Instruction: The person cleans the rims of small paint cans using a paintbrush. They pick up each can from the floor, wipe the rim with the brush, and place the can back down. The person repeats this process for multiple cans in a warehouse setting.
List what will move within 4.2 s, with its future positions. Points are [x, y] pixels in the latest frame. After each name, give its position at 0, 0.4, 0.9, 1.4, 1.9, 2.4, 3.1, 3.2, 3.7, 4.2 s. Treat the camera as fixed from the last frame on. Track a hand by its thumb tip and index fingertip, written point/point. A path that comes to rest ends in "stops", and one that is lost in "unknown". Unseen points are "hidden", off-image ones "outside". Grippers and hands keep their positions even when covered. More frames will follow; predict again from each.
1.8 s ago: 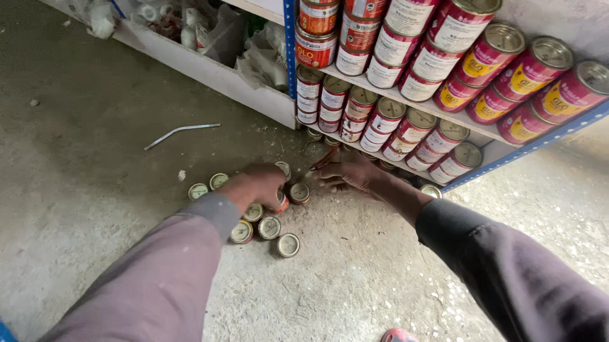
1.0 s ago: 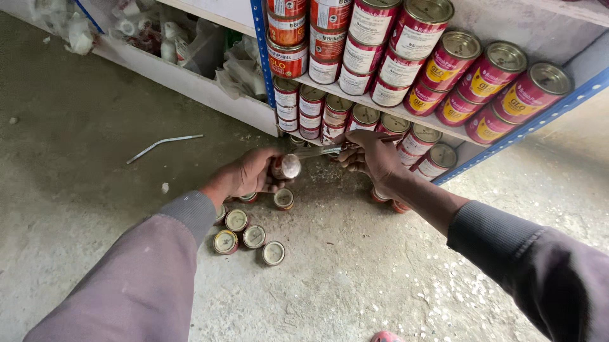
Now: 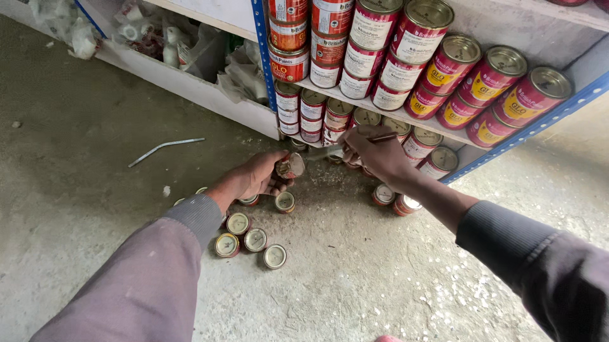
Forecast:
red-handled paintbrush: [343, 147] [343, 164] [347, 142] [344, 146] [345, 143] [336, 146] [337, 152] [340, 161] [340, 167] [344, 154]
small orange-red paint can: [290, 166] [290, 166] [296, 159] [303, 165] [302, 169] [303, 168] [296, 158] [292, 154] [291, 154] [296, 153]
left hand: [290, 149]/[295, 172] [290, 148]/[294, 169] [300, 151]/[299, 164] [308, 179]/[304, 157] [297, 183]/[304, 154] [307, 177]/[301, 159] [294, 144]/[296, 157] [291, 143]/[294, 158] [281, 142]/[291, 162] [293, 141]/[297, 157]
right hand: [345, 135]/[334, 145] [336, 153]/[331, 165] [347, 129]/[343, 147] [347, 133]/[334, 140] [350, 131]/[337, 139] [336, 133]/[327, 142] [336, 144]/[326, 148] [334, 154]/[323, 158] [338, 166]/[329, 164] [346, 147]/[336, 148]

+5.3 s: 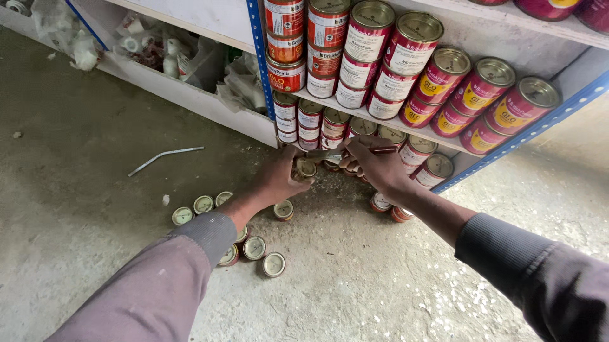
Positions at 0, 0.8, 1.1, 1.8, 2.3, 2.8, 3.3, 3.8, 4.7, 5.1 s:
red-handled paintbrush: [346, 153] [332, 163] [333, 167] [342, 155] [350, 158] [352, 150] [352, 168] [339, 165] [328, 218] [338, 272]
small orange-red paint can: [304, 170] [307, 181] [309, 178] [309, 176] [311, 162] [311, 163] [312, 177] [306, 177] [311, 170] [321, 178]
left hand: [315, 179]/[303, 151] [316, 191]/[312, 168] [313, 189]/[310, 168] [314, 190]/[312, 167] [319, 175]/[313, 152] [319, 174]/[314, 153] [315, 190]/[324, 162] [309, 190]/[312, 162] [317, 181]/[317, 154] [328, 182]/[321, 166]
right hand: [346, 141]/[336, 150] [331, 158]/[340, 175] [322, 163]/[329, 184] [336, 139]/[337, 163] [352, 138]/[338, 155] [356, 133]/[340, 146] [339, 142]/[340, 173] [327, 153]/[336, 178] [335, 224]/[332, 216] [337, 209]/[332, 198]

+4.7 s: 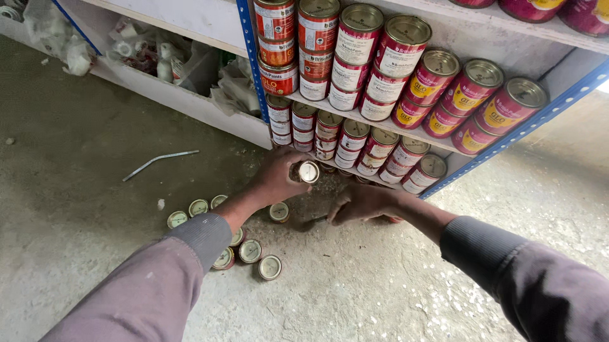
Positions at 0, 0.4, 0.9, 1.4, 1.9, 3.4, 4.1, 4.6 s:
red-handled paintbrush: [324, 219] [335, 274] stops
small orange-red paint can: [305, 172] [316, 179] [325, 174] [329, 175] [338, 172] [373, 196] [378, 199] [377, 201]
left hand: [312, 182]/[311, 156] [323, 183]/[316, 168] [320, 165]/[320, 174] [324, 169]/[322, 168] [326, 162]/[328, 161] [374, 203]/[371, 196] [370, 206]/[380, 191] [363, 207]/[377, 191]
right hand: [331, 225]/[327, 218] [332, 210]/[327, 199] [323, 180]/[328, 173] [344, 170]/[334, 175] [353, 167]/[331, 178] [384, 203]/[375, 198] [386, 209]/[397, 210] [383, 210]/[395, 210]

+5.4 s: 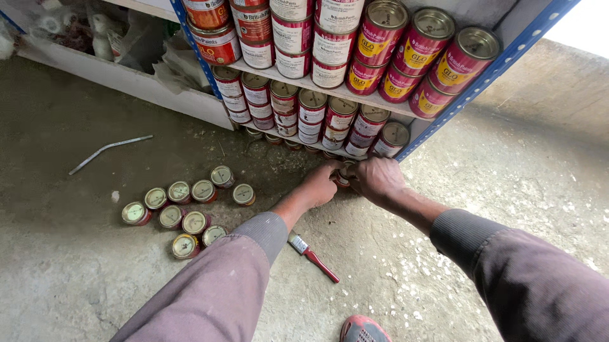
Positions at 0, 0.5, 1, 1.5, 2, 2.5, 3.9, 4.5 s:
right hand: [355, 181]/[367, 181] [351, 182]/[365, 182] [356, 181]/[367, 184] [355, 179]/[367, 184] [360, 181]/[369, 188] [354, 178]/[361, 185] [347, 178]/[359, 181] [340, 178]/[342, 176]

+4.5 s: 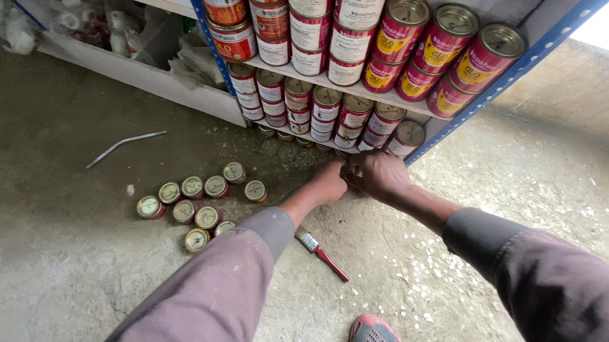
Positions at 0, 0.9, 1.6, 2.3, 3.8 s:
red-handled paintbrush: [317, 250] [296, 204] [274, 182] [261, 188] outside
small red paint can: [225, 229] [225, 229] [225, 229] [225, 229] [44, 3]
left hand: [341, 183]/[351, 167] [255, 189]/[261, 187] [237, 183]/[236, 184] [234, 229]/[234, 210] [44, 4]/outside
right hand: [351, 176]/[353, 174] [278, 201]/[290, 197] [271, 189]/[274, 166] [260, 192]/[262, 178] outside

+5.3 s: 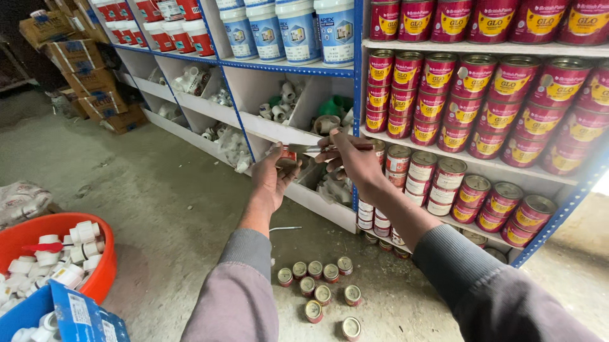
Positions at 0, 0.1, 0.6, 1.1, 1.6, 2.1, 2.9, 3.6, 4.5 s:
red-handled paintbrush: [325, 148] [329, 157] [330, 153] [337, 146] [341, 153] [332, 151] [331, 160] stops
left hand: [281, 145]/[284, 153] [279, 147]/[283, 156] [294, 144]/[293, 153] [296, 151]/[278, 151] [292, 147]/[283, 145] [287, 148]/[286, 149] [278, 149]/[283, 151] [291, 145]/[287, 154] [281, 159]/[283, 173]

